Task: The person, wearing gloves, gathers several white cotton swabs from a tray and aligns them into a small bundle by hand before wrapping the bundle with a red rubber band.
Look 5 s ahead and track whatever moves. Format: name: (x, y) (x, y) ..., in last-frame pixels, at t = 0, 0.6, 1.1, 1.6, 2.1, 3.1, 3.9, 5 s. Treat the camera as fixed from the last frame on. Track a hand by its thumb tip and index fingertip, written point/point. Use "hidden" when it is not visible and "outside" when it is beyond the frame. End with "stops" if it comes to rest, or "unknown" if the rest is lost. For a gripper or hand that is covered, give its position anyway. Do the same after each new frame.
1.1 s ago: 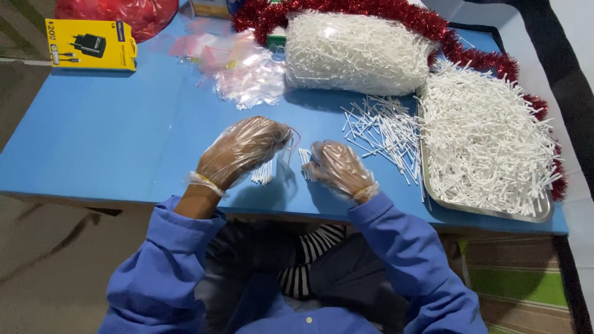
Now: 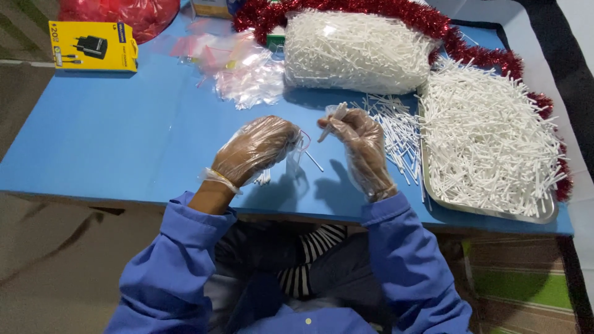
small clear zip bag: (296, 153) (302, 149) (301, 149) (300, 146) (287, 142) (287, 144) (248, 130) (244, 133)
small bunch of white cotton swabs: (332, 122) (307, 144) hidden hidden hidden hidden hidden hidden
left hand: (290, 147)/(294, 137) (292, 150)/(299, 125) (301, 140)/(303, 137) (294, 145)/(297, 131) (279, 138)/(282, 131) (280, 140)/(281, 130) (242, 122)/(239, 131) (237, 132)/(234, 127)
right hand: (330, 119)/(332, 116) (308, 127)/(312, 127) (311, 129)/(310, 124) (315, 136)/(310, 120) (312, 152)/(315, 156) (295, 120)/(294, 117) (279, 160)/(286, 165) (273, 158)/(281, 164)

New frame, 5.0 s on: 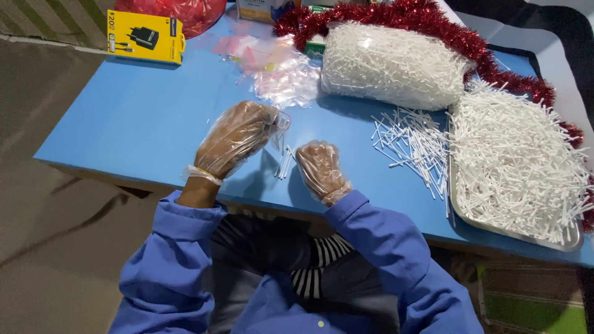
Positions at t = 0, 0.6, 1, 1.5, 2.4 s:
small clear zip bag: (279, 131) (289, 133) (302, 134) (315, 143) (312, 146)
small bunch of white cotton swabs: hidden (347, 142) (357, 147) (351, 122) (321, 141)
left hand: (273, 130)/(271, 124) (282, 127)/(284, 127) (298, 130)/(296, 130) (311, 135)/(308, 137) (316, 136)/(313, 134)
right hand: (300, 158)/(307, 166) (344, 136)/(340, 133) (348, 140)/(348, 137) (339, 112)/(340, 109) (322, 128)/(317, 128)

